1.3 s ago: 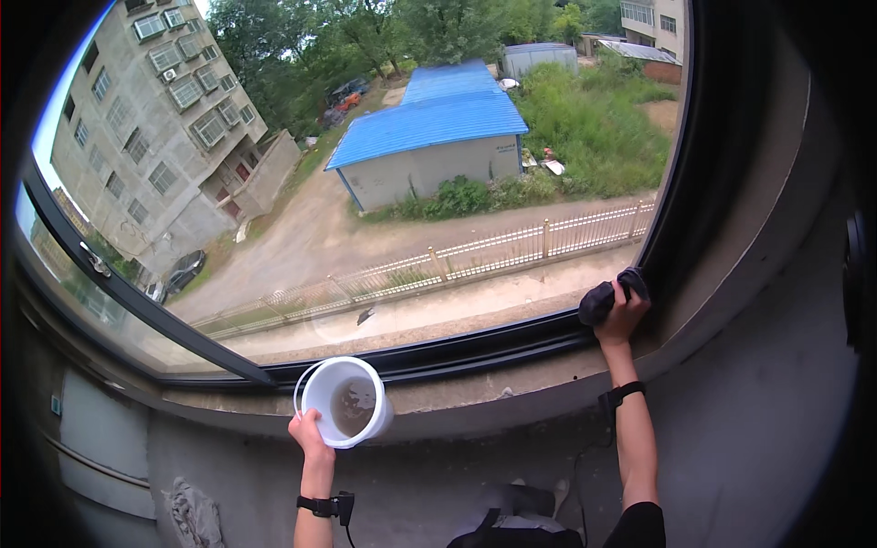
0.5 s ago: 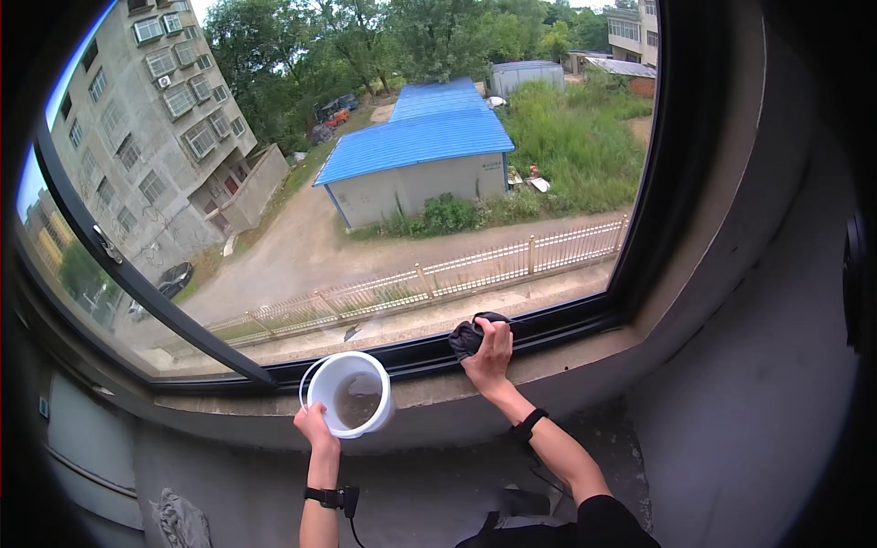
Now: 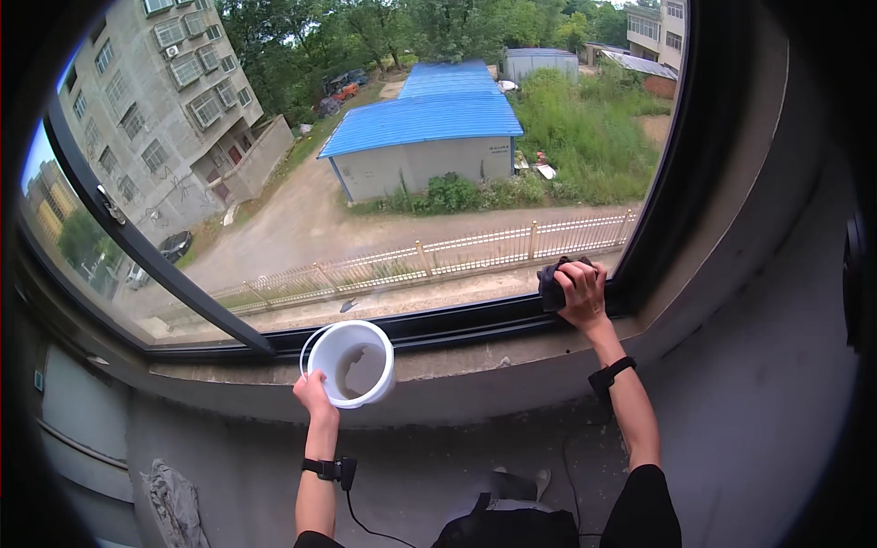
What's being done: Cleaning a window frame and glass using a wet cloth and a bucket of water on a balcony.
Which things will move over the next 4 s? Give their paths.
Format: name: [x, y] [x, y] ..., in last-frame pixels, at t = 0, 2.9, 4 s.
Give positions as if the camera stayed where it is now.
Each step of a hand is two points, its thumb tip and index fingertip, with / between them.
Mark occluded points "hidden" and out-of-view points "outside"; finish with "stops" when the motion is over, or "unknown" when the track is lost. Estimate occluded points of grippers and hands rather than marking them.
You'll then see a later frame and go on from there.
dark cleaning cloth: [562, 282] [659, 40] [654, 67]
right hand: [554, 286]/[557, 271] [646, 16]/[655, 1] [647, 52]/[663, 30]

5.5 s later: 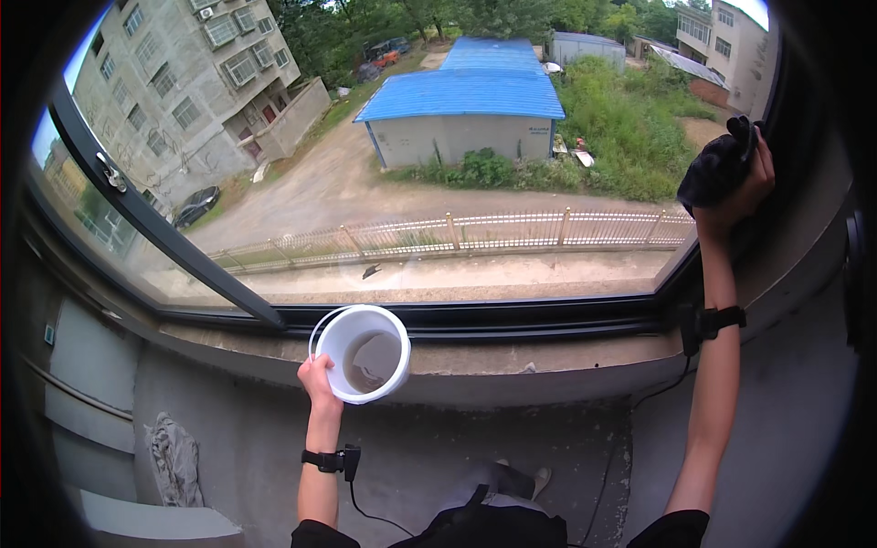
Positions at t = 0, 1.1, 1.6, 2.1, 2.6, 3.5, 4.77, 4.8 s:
dark cleaning cloth: [717, 167] [647, 272] [709, 37] [616, 249] [625, 171] [528, 283] outside outside
right hand: [717, 142]/[740, 126] [643, 266]/[674, 253] [696, 29]/outside [613, 243]/[624, 233] [615, 153]/[656, 131] [525, 288]/[509, 280] unknown

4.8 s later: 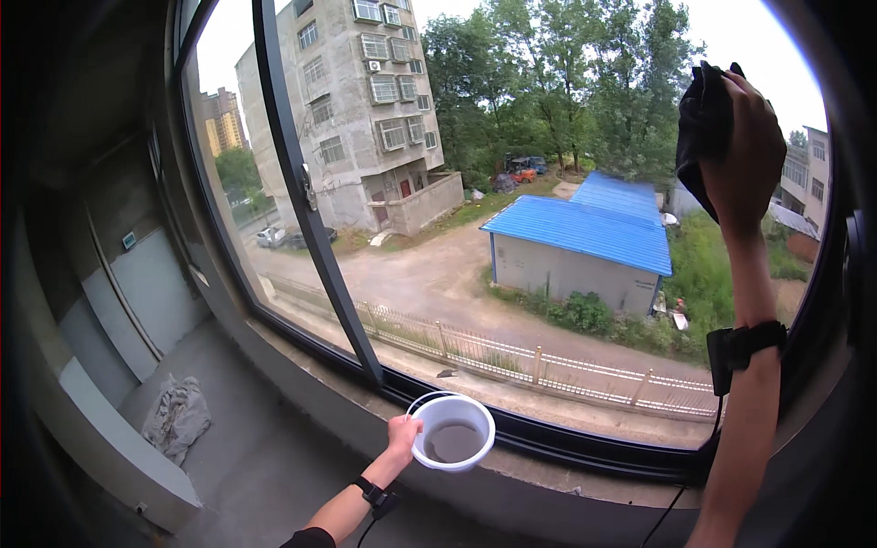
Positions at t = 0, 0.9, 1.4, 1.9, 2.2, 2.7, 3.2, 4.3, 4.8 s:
white plastic bucket: [452, 432] [454, 440] [463, 440] [468, 444] [468, 442] [463, 442] [457, 438] [464, 454] [434, 429]
dark cleaning cloth: [704, 130] [575, 432] [632, 171] [580, 308] [565, 413] [562, 365] [579, 275] [527, 322] [542, 401]
left hand: [420, 427]/[417, 428] [423, 434]/[421, 437] [432, 431]/[424, 434] [442, 433]/[432, 436] [440, 431]/[431, 434] [434, 427]/[434, 428] [424, 426]/[429, 424] [439, 438]/[426, 442] [408, 419]/[401, 421]
right hand: [712, 110]/[725, 81] [571, 442]/[557, 433] [632, 174]/[623, 131] [580, 309]/[576, 294] [564, 417]/[554, 410] [562, 374]/[553, 356] [560, 288]/[574, 260] [523, 326]/[524, 309] [541, 413]/[525, 398]

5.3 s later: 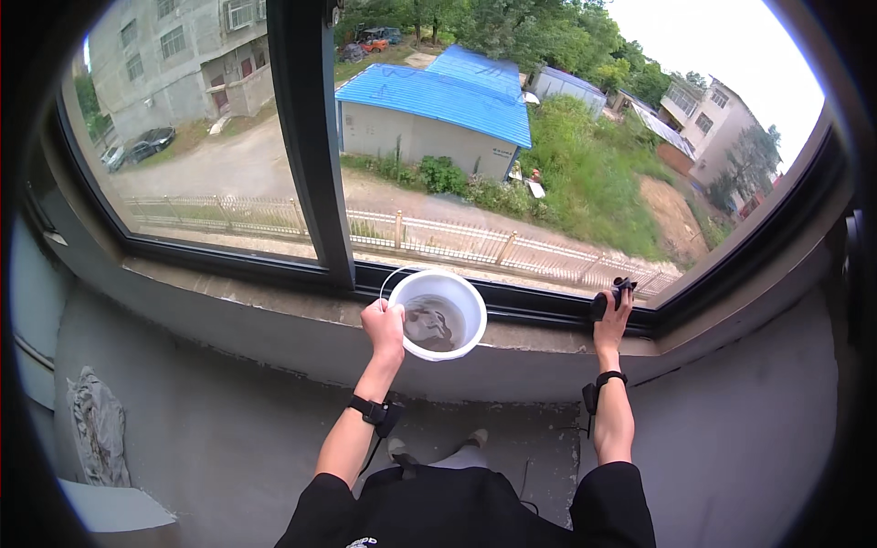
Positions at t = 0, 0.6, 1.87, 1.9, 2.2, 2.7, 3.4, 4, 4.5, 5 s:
white plastic bucket: [437, 315] [427, 318] [408, 328] [407, 328] [427, 323] [438, 324] stops
dark cleaning cloth: [612, 299] [494, 298] [646, 316] [639, 315] [665, 243] [663, 6] hidden outside outside outside
left hand: [397, 309]/[388, 317] [387, 312]/[380, 316] [378, 323]/[382, 314] [377, 324]/[380, 315] [390, 319]/[386, 319] [396, 320]/[393, 324] [410, 310]/[402, 318] stops
right hand: [603, 309]/[609, 289] [490, 311]/[499, 292] [654, 314]/[658, 313] [648, 311]/[653, 311] [649, 242]/[684, 234] [639, 0]/outside unknown

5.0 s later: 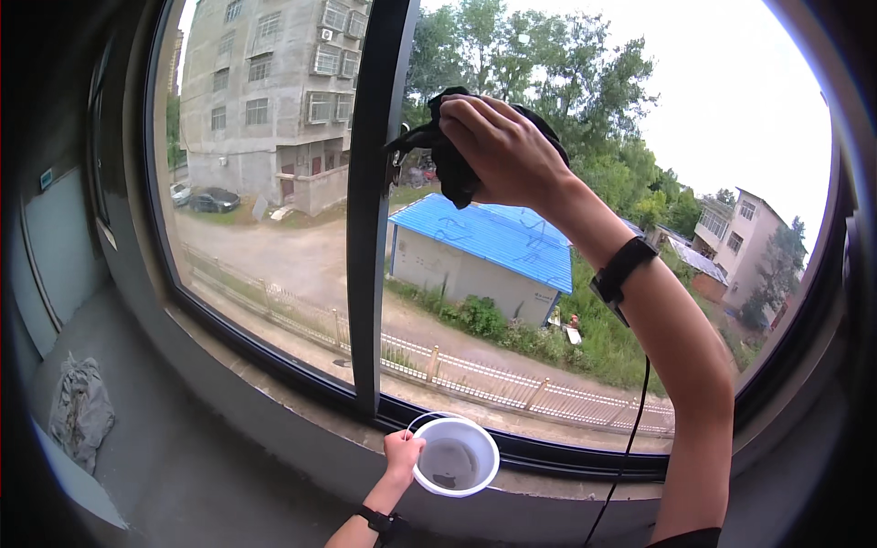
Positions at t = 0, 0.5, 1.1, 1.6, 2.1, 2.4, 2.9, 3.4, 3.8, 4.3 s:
dark cleaning cloth: [473, 144] [634, 289] [443, 206] [545, 286] [538, 311] [425, 289] [564, 378] [480, 371] [449, 376] [575, 427]
right hand: [465, 169]/[452, 125] [622, 298]/[640, 267] [414, 216]/[413, 199] [536, 291]/[534, 283] [528, 312]/[522, 308] [409, 299]/[406, 291] [558, 381]/[553, 376] [476, 377]/[469, 368] [445, 386]/[434, 377] [579, 435]/[567, 425]

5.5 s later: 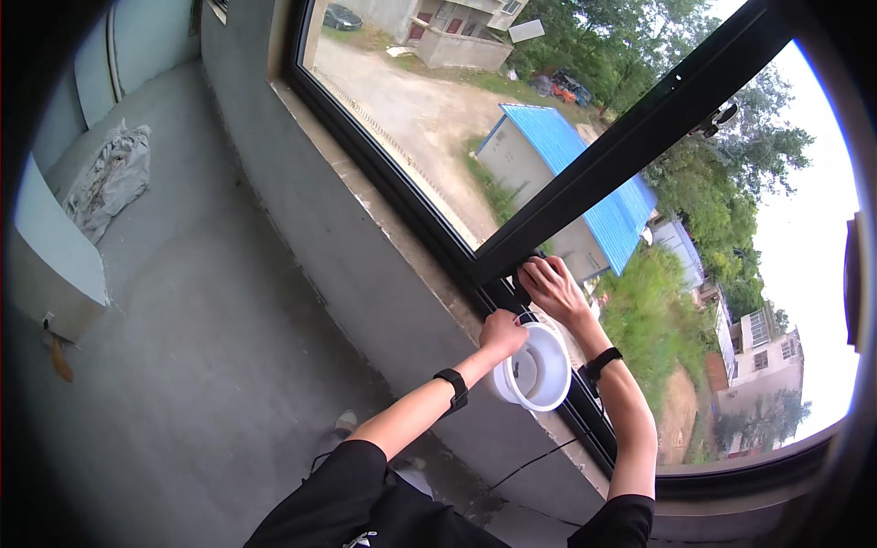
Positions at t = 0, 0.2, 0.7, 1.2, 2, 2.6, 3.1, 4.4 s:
white plastic bucket: [530, 367] [530, 367] [523, 369] [522, 369] [511, 364] [500, 357] [501, 353] [485, 342]
dark cleaning cloth: [530, 271] [640, 213] [560, 263] [521, 296] [555, 330] [551, 330] [749, 352] hidden
left hand: [519, 332]/[515, 332] [519, 334]/[514, 337] [509, 339]/[502, 341] [508, 335]/[504, 336] [499, 328]/[493, 328] [487, 327]/[485, 324] [487, 325]/[482, 324] [469, 320]/[469, 317]
right hand: [536, 284]/[527, 269] [648, 229]/[651, 200] [557, 274]/[553, 254] [538, 319]/[523, 298] [566, 349]/[555, 338] [554, 346]/[549, 334] [744, 364]/[756, 355] unknown

